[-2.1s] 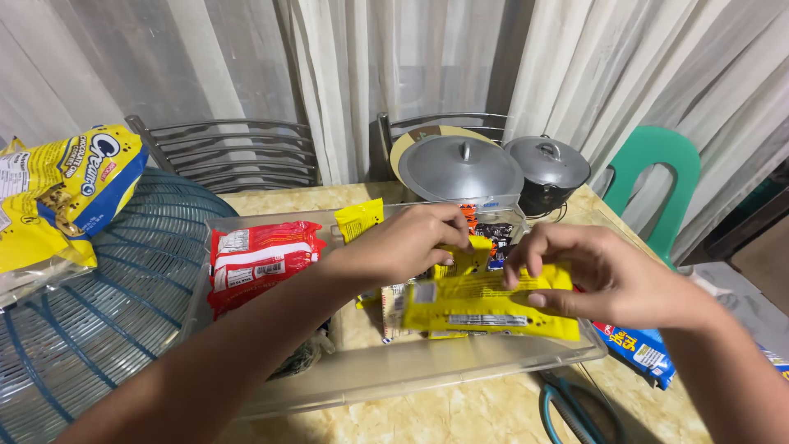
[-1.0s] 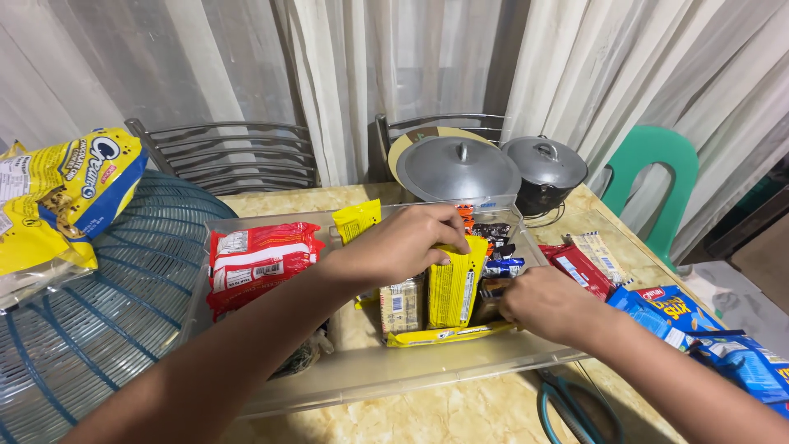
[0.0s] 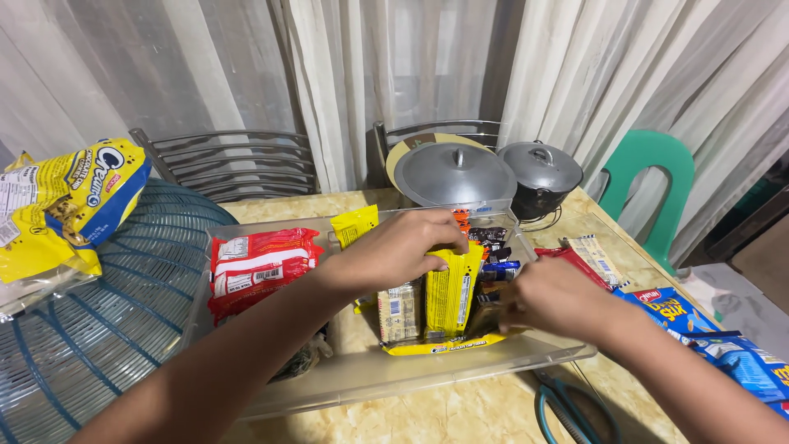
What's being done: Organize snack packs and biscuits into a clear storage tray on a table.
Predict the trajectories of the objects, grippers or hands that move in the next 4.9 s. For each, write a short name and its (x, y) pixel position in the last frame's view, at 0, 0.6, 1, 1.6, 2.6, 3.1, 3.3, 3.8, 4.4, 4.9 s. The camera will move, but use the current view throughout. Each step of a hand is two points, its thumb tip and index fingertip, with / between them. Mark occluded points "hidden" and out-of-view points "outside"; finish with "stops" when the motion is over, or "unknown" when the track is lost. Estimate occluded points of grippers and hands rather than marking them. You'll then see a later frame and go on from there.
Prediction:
yellow Cream-O biscuit pack: (444, 345) (445, 373) stops
yellow Cream-O biscuit pack: (355, 229) (355, 229) (354, 231) (400, 155) (517, 248) (421, 313) (420, 325) (418, 349) (424, 340) (428, 338)
left hand: (444, 267)/(464, 248) (437, 281)/(440, 277) (412, 283)/(439, 265) (406, 279)/(445, 260) (406, 283)/(432, 272) (418, 289)/(450, 262) (399, 278)/(449, 263) (395, 277)/(448, 263) (399, 280)/(446, 266) (416, 286)/(443, 269)
right hand: (507, 339)/(507, 321) (371, 203)/(362, 189) (378, 224)/(370, 212) (451, 94)/(451, 96) (543, 171)/(553, 176) (457, 313)/(448, 293) (441, 340)/(432, 325) (469, 362)/(463, 346) (471, 340)/(484, 335) (478, 342)/(484, 334)

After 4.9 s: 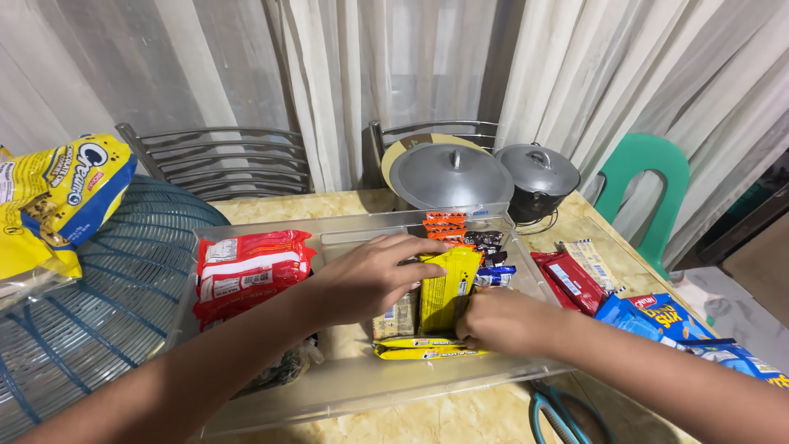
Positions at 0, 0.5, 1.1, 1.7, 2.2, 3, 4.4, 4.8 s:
yellow Cream-O biscuit pack: (422, 343) (430, 337) (448, 333) stops
small red snack pack: (572, 280) (572, 280) (572, 280) (572, 280) (567, 276) (640, 217) (354, 280) (351, 281)
left hand: (411, 291)/(438, 274) (413, 288)/(443, 273) (401, 282)/(410, 270) (299, 258)/(306, 222) (286, 277)/(275, 196) (302, 277)/(283, 186) (303, 274)/(308, 227) (305, 274)/(309, 232)
right hand: (472, 348)/(478, 339) (479, 338)/(474, 337) (592, 264)/(575, 259) (681, 302)/(684, 286) (571, 287)/(590, 271) (632, 226)/(687, 143) (382, 263)/(374, 249) (367, 246)/(366, 240)

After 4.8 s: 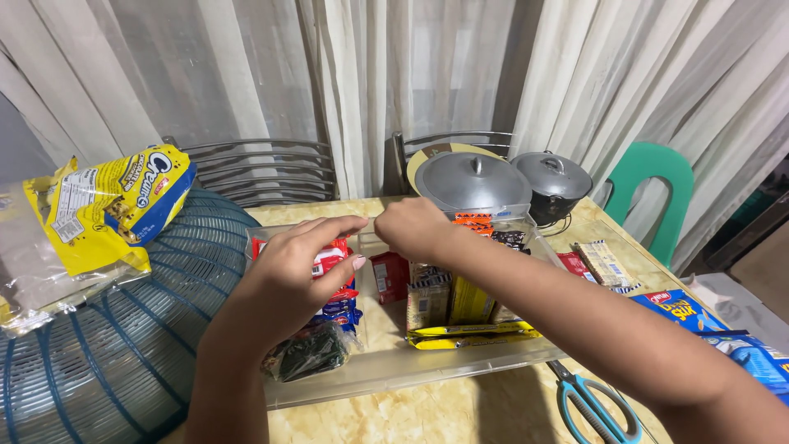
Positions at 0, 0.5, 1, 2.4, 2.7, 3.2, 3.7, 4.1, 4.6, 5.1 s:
small red snack pack: (574, 265) (574, 265) (574, 272) (510, 257) (419, 265) (364, 263) (381, 271) (388, 289) (386, 295) (389, 287)
left hand: (361, 263)/(361, 226) (345, 262)/(345, 219) (319, 261)/(321, 211) (435, 288)/(438, 210) (408, 279)/(403, 258) (374, 260)/(345, 222) (355, 255)/(332, 228) (360, 258)/(337, 231) (356, 256)/(333, 231) (338, 254)/(335, 238)
right hand: (398, 246)/(397, 241) (588, 219)/(592, 213) (574, 293)/(601, 276) (514, 241)/(526, 229) (429, 262)/(422, 232) (392, 239)/(385, 219) (402, 248)/(394, 238) (387, 256)/(387, 255) (378, 260)/(385, 262) (398, 249)/(397, 247)

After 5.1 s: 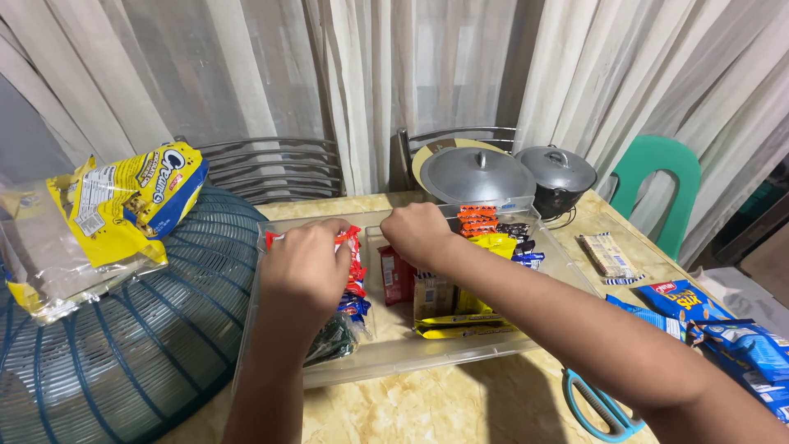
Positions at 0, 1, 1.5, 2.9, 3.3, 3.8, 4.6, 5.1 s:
beige cracker pack with striped ends: (609, 257) (609, 257) (601, 245) (427, 243) (425, 272) (424, 299) (447, 307) (447, 307)
left hand: (346, 244)/(344, 229) (361, 257)/(363, 228) (368, 260)/(369, 221) (415, 256)/(404, 242) (406, 278)/(401, 224) (405, 262)/(389, 222) (397, 261)/(390, 229) (499, 294)/(499, 261)
right hand: (402, 242)/(402, 241) (600, 207)/(603, 197) (591, 273)/(619, 260) (463, 249)/(462, 226) (454, 270)/(442, 252) (435, 291)/(430, 289) (499, 224)/(496, 209) (687, 270)/(688, 262)

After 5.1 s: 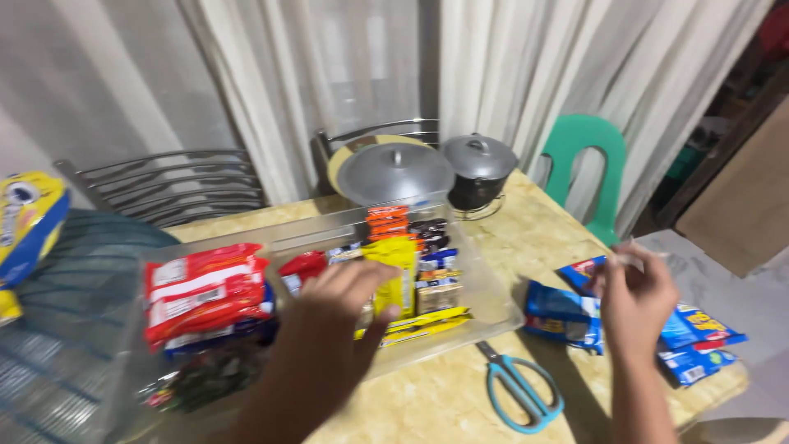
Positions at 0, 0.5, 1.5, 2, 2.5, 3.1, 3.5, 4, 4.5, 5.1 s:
beige cracker pack with striped ends: hidden (535, 273) (461, 277) (464, 286) (470, 281) (553, 214) (544, 198) (284, 255) (287, 311) (323, 317)
left hand: (393, 312)/(392, 276) (528, 291)/(535, 256) (451, 258)/(464, 246) (454, 261)/(467, 256) (467, 254)/(469, 257) (524, 194)/(522, 186) (503, 178)/(493, 166) (271, 221)/(264, 206) (289, 278)/(286, 273) (331, 282)/(334, 280)
right hand: (602, 259)/(604, 251) (617, 346)/(635, 341) (618, 336)/(648, 333) (614, 337)/(643, 333) (609, 339)/(640, 337) (611, 342)/(641, 338) (612, 316)/(630, 304) (502, 235)/(510, 206) (521, 245)/(520, 233) (520, 250)/(519, 241)

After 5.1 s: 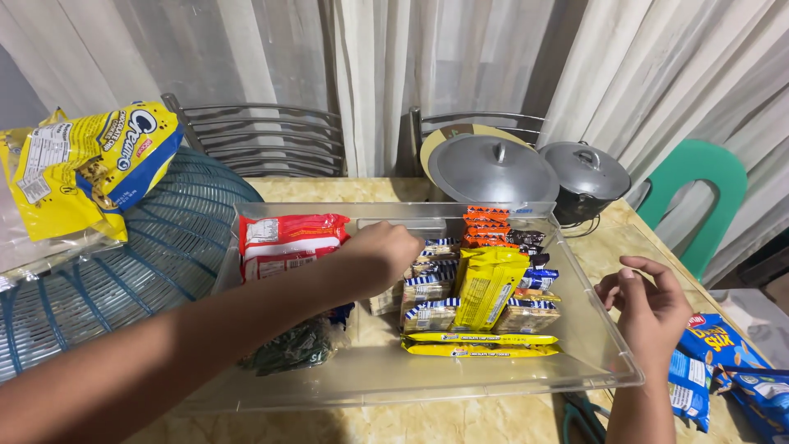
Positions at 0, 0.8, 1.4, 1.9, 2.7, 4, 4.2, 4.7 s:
blue Bread Stix snack pack: (759, 397) (759, 397) (759, 397) (780, 402) outside (431, 244) (427, 251) (371, 267)
left hand: (400, 261)/(403, 260) (388, 260)/(398, 239) (406, 246)/(405, 197) (473, 320)/(476, 261) (455, 304)/(449, 247) (409, 268)/(400, 238) (393, 248)/(373, 207) (346, 211)/(311, 157)
right hand: (624, 270)/(624, 260) (611, 270)/(610, 262) (672, 287)/(671, 277) outside outside (451, 273)/(449, 245) (443, 264)/(446, 249) (355, 243)/(372, 206)

